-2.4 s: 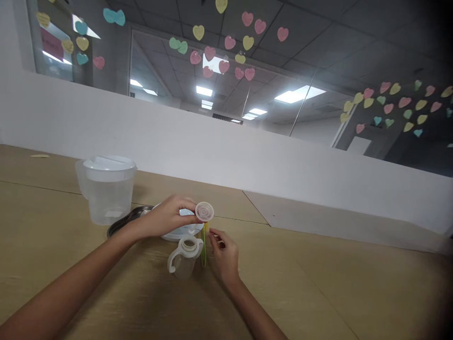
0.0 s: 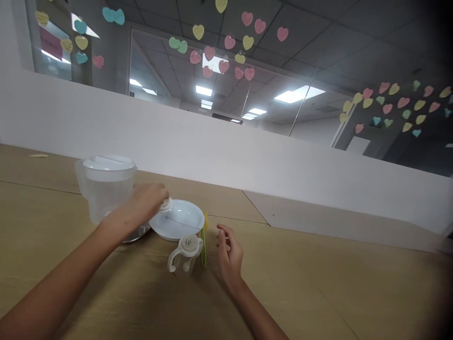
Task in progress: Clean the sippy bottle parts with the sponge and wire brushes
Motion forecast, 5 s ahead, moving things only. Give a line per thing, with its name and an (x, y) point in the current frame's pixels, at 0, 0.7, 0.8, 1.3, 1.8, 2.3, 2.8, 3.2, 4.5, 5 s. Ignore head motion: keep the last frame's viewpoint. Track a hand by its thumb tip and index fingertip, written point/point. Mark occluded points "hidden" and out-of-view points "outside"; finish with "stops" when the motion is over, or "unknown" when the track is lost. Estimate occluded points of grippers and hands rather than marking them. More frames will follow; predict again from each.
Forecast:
white screw collar with nipple: (158, 234) (213, 245) (214, 246) (213, 243) (212, 245) (220, 238) (196, 239) stops
right hand: (222, 233)/(216, 227) (211, 254)/(217, 234) (212, 255)/(218, 234) (209, 253)/(218, 236) (207, 253)/(219, 237) (217, 249)/(221, 232) (196, 248)/(200, 232) (196, 248)/(199, 234) (192, 267)/(182, 259) (190, 271)/(181, 258)

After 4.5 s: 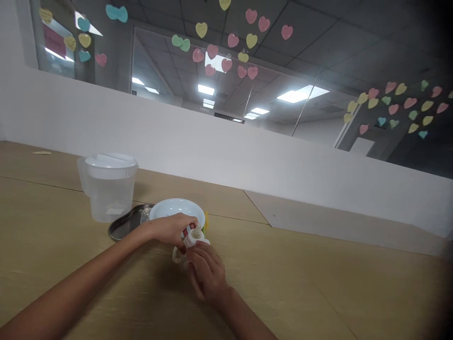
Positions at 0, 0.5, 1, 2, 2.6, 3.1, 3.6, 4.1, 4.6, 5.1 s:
clear dome cap: (146, 216) (146, 216) (146, 216) (146, 216) (146, 216) (146, 216) (139, 209) (205, 227) stops
left hand: (185, 247)/(195, 235) (186, 246)/(196, 233) (186, 250)/(194, 237) (186, 248)/(198, 235) (187, 250)/(206, 227) unknown
right hand: (192, 265)/(182, 256) (190, 269)/(181, 256) (200, 254)/(203, 238) (195, 243)/(204, 227) (192, 242)/(204, 231) (193, 244)/(203, 232) (193, 244)/(203, 232) (193, 243)/(205, 228) (197, 242)/(201, 233) (196, 242)/(202, 233)

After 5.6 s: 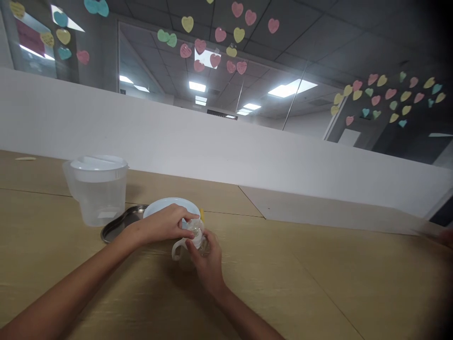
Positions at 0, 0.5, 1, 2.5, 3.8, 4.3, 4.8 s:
clear dome cap: (196, 228) (195, 226) (194, 225) (167, 221) (165, 218) hidden hidden
left hand: (196, 233)/(199, 219) (193, 237)/(200, 215) (199, 237)/(202, 212) (159, 223)/(177, 207) (202, 238)/(194, 228) (198, 242)/(195, 235) (193, 248)/(204, 210)
right hand: (190, 240)/(196, 231) (188, 240)/(195, 230) (186, 242)/(196, 227) (184, 247)/(191, 228) stops

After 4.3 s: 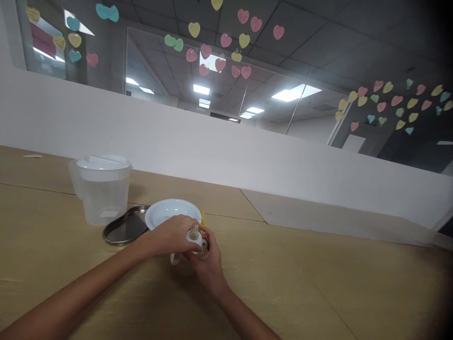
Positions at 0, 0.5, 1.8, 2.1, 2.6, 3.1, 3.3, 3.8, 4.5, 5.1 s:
weighted straw with round valve disc: hidden hidden (194, 240) (194, 240) (194, 240) (194, 240) (194, 240) (194, 240) (196, 222) (169, 207)
white screw collar with nipple: (194, 238) (195, 239) (171, 223) (173, 222) (179, 213) (177, 221) (174, 224) (175, 223) (177, 225) (179, 227)
left hand: (200, 245)/(197, 238) (194, 251)/(206, 213) (169, 227)/(180, 206) (173, 228)/(178, 218) (183, 218)/(178, 212) (177, 225)/(174, 217) (172, 230)/(177, 217) (171, 228)/(177, 215) (198, 224)/(198, 214) (171, 210)/(175, 203)

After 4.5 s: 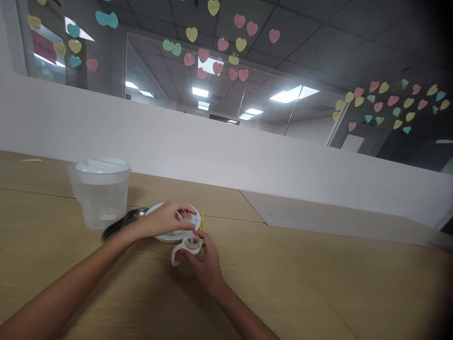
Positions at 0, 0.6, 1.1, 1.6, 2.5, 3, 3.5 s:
weighted straw with round valve disc: (195, 224) (168, 209) (171, 218) (179, 227) (173, 226) stops
left hand: (196, 226)/(196, 216) (170, 212)/(173, 205) (177, 215)/(178, 211) (182, 221)/(188, 225) (184, 255)/(201, 237) unknown
right hand: (185, 250)/(192, 234) (185, 250)/(192, 233) (186, 250)/(192, 234) (186, 250)/(192, 234) (179, 260)/(197, 227) (189, 248)/(200, 227) (190, 245)/(201, 227)

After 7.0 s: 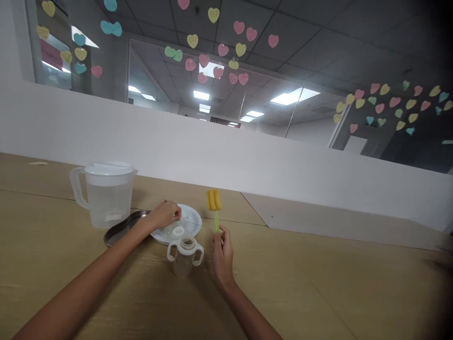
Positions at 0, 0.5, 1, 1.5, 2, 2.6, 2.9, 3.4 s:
weighted straw with round valve disc: (173, 222) (187, 190) (159, 188) (134, 220) stops
clear dome cap: (168, 226) (168, 226) (168, 226) (168, 226) (168, 226) (176, 206) (179, 191) (187, 200)
yellow sponge brush with green handle: (215, 212) (193, 221) (202, 213) (201, 215) (201, 214) (204, 216) (203, 214) (199, 220)
left hand: (178, 216)/(179, 221) (188, 194)/(186, 195) (161, 191)/(161, 192) (148, 208)/(143, 209) (163, 209)/(159, 207) (178, 207)/(177, 200) (176, 186)/(185, 189) (183, 187)/(193, 196)
right hand: (217, 233)/(215, 227) (206, 240)/(200, 231) (213, 235)/(208, 226) (211, 233)/(207, 227) (212, 233)/(207, 228) (212, 232)/(208, 230) (212, 236)/(208, 230) (210, 240)/(204, 232)

